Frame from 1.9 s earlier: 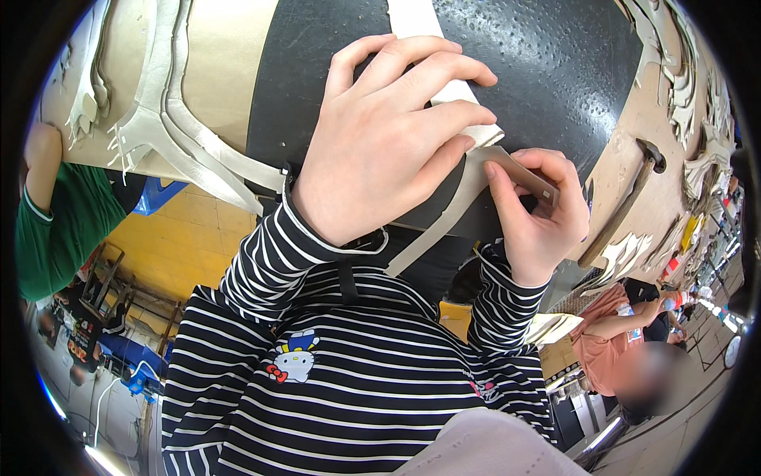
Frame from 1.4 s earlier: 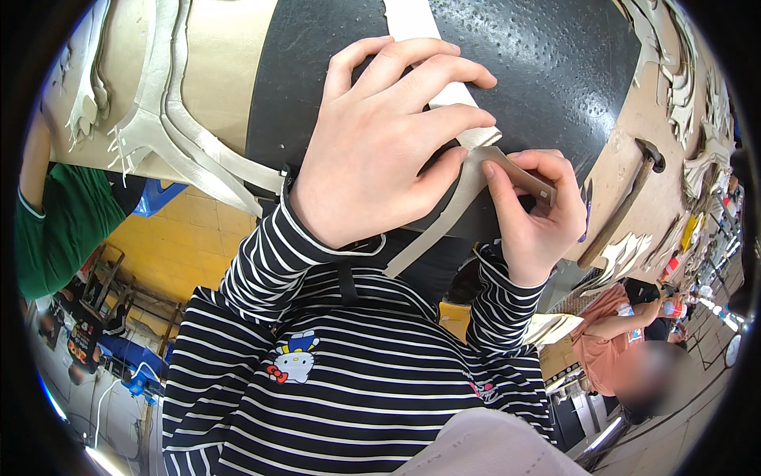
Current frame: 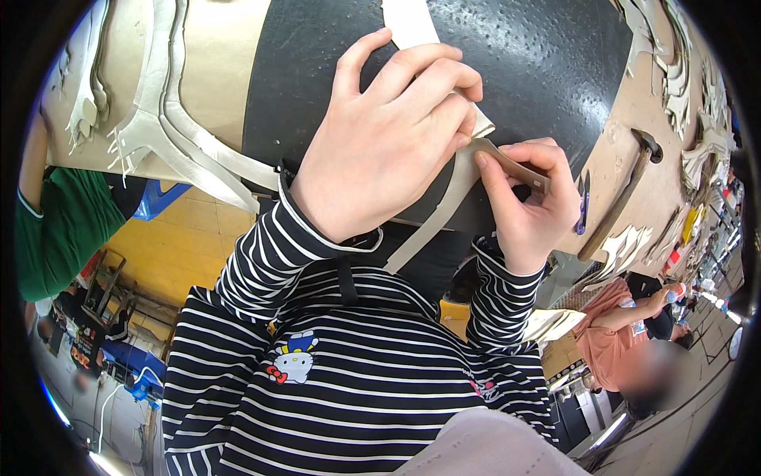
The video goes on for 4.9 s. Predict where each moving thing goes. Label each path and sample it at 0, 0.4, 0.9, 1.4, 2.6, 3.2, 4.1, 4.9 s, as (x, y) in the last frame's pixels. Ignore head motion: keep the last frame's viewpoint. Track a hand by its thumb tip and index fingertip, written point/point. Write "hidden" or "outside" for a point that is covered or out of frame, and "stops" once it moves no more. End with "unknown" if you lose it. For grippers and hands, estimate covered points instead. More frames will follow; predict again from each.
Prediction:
large cream leather shoe piece: (416, 38) (415, 36) (430, 69) (425, 55) (421, 51) (428, 61) stops
left hand: (448, 135)/(451, 127) (450, 133)/(452, 127) (400, 92)/(392, 107) (448, 124)/(478, 111) (448, 140)/(473, 115) (454, 137)/(472, 113) (452, 135)/(469, 114) (459, 130)/(468, 115)

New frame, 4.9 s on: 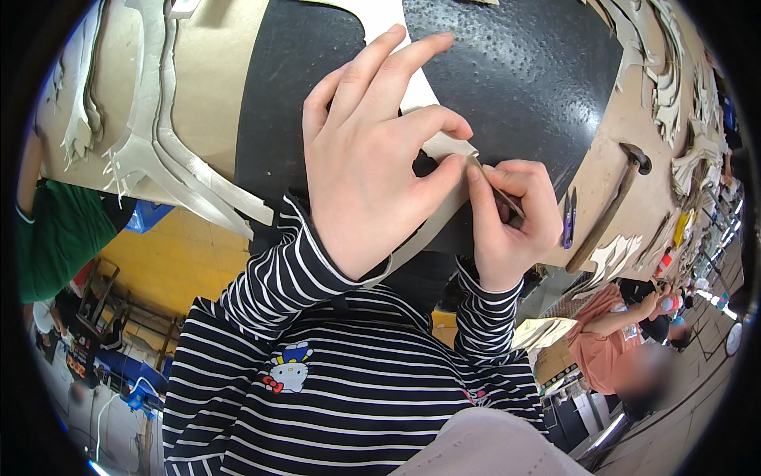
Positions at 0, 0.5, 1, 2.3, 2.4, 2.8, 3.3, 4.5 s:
large cream leather shoe piece: (414, 88) (412, 89) (402, 75) (395, 67) (395, 66) (392, 63) (381, 66) (385, 58)
left hand: (444, 156)/(454, 140) (447, 157)/(455, 146) (449, 161)/(449, 144) (444, 173)/(461, 144) (442, 174)/(459, 143) (443, 174)/(459, 149) (443, 165)/(455, 153) (442, 165)/(462, 134)
right hand: (473, 171)/(487, 175) (474, 169)/(489, 166) (474, 169)/(487, 165) (472, 174)/(484, 166) (472, 172)/(484, 165) (474, 168)/(485, 167) (475, 168)/(483, 166) (476, 165)/(486, 157)

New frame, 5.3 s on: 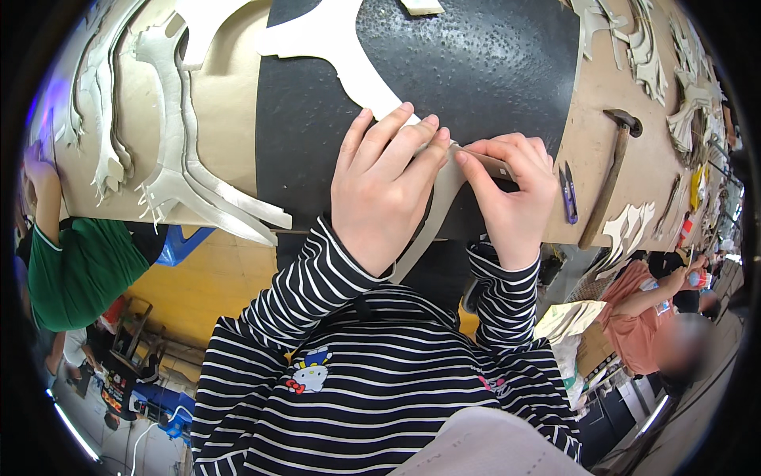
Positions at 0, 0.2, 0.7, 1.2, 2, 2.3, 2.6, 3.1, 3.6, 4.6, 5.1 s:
large cream leather shoe piece: (365, 83) (363, 89) (357, 96) (355, 100) (357, 103) (355, 101) (350, 106) (353, 96) (413, 124) (484, 238) (483, 234)
small Y-shaped beige leather piece: (453, 169) (451, 172) (454, 173) (455, 172) (454, 172) (453, 173) (461, 166) (459, 159) (481, 247) (474, 322) (479, 307)
left hand: (432, 162)/(446, 136) (423, 173)/(445, 138) (413, 187)/(440, 144) (411, 189)/(440, 147) (409, 188)/(446, 148) (409, 184)/(446, 145) (414, 192)/(444, 164) (408, 191)/(418, 166) (448, 246)/(442, 232) (467, 320)/(457, 300) (450, 293)/(443, 277)
right hand: (460, 156)/(471, 153) (460, 161)/(469, 156) (464, 157)/(469, 155) (464, 157)/(469, 153) (463, 155)/(470, 151) (464, 154)/(469, 152) (466, 146)/(486, 135) (463, 142)/(468, 136) (490, 236)/(493, 224) (487, 308)/(484, 298) (545, 264)/(534, 246)

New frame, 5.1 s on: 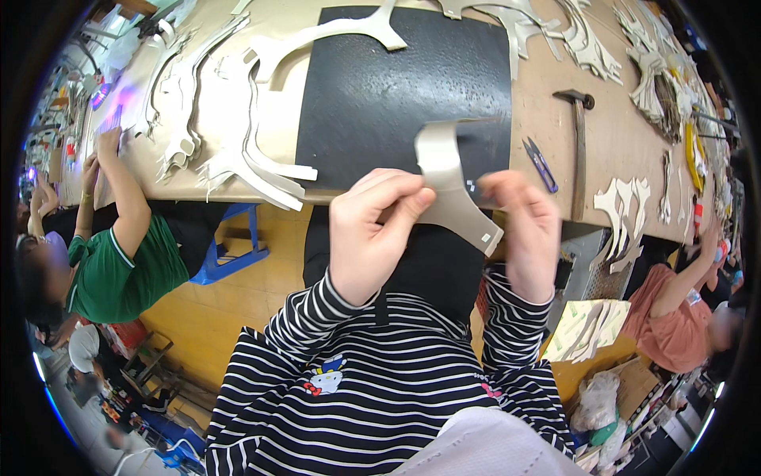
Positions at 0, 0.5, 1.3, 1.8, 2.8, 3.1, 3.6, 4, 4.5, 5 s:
large cream leather shoe piece: (436, 145) (354, 108) (355, 105) (334, 123) (372, 187) (388, 188) (392, 194) (397, 189) (382, 162) (386, 162)
small Y-shaped beige leather piece: (454, 214) (421, 151) (423, 152) (426, 164) (449, 173) (448, 164) (436, 178) (437, 176) (513, 156) (518, 167)
wooden-handled hammer: (579, 149) (583, 131) (498, 138) (512, 121) stops
left hand: (425, 197)/(419, 188) (394, 168)/(386, 151) (410, 168)/(401, 123) (406, 157)/(412, 142) (418, 167)/(426, 166) (435, 190)/(429, 136) (435, 207)/(426, 142) (439, 202)/(431, 144) (480, 185)/(473, 178) (483, 191)/(477, 182)
right hand: (509, 186)/(498, 179) (579, 150)/(591, 138) (514, 178)/(518, 146) (441, 157)/(445, 128) (449, 198)/(478, 153) (459, 195)/(458, 176) (455, 200)/(454, 189) (464, 200)/(463, 180) (510, 166)/(509, 153) (508, 173)/(507, 160)

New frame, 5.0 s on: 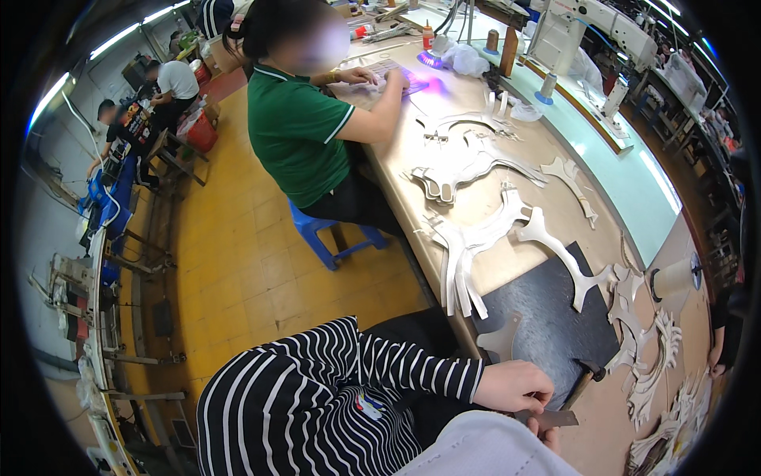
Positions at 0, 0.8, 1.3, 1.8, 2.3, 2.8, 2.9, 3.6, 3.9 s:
large cream leather shoe piece: (502, 347) (496, 353) (491, 342) (494, 341) (501, 414) (494, 424) (493, 425) (493, 421) (497, 419)
small Y-shaped beige leather piece: (549, 419) (553, 415) (541, 398) (528, 408) (545, 400) (532, 405) (535, 404) (537, 393) (530, 397)
left hand: (538, 411)/(537, 405) (542, 412)/(542, 406) (528, 396)/(526, 391) (521, 400)/(524, 397) (527, 398)/(525, 394) (520, 407)/(522, 402) (523, 406)/(525, 402) (523, 394)/(523, 396) (517, 399)/(520, 399)
right hand: (533, 419)/(540, 413) (545, 418)/(559, 412) (525, 408)/(539, 403) (527, 410)/(544, 403) (515, 412)/(518, 414) (513, 416)/(517, 406) (518, 419)/(520, 406) (527, 412)/(527, 400) (527, 410)/(524, 398)

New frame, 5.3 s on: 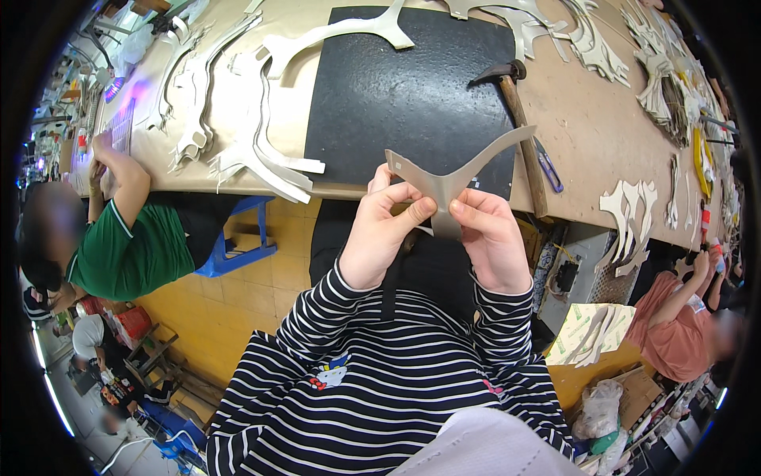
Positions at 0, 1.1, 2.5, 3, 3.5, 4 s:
large cream leather shoe piece: (445, 231) (442, 199) (363, 122) (366, 120) (366, 119) (358, 121)
small Y-shaped beige leather piece: (444, 187) (475, 144) (455, 122) (453, 126) (452, 125) (479, 125)
wooden-handled hammer: (523, 126) (523, 126) (544, 120) (467, 136) (482, 159) (550, 123)
left hand: (434, 201)/(438, 200) (456, 168)/(453, 158) (421, 134)/(417, 118) (421, 134)/(418, 119) (423, 135)/(420, 113) (443, 126)/(436, 110)
right hand: (448, 199)/(436, 202) (488, 173)/(475, 170) (527, 171)/(538, 130) (497, 169)/(496, 126) (500, 196)/(502, 157) (551, 152)/(559, 129)

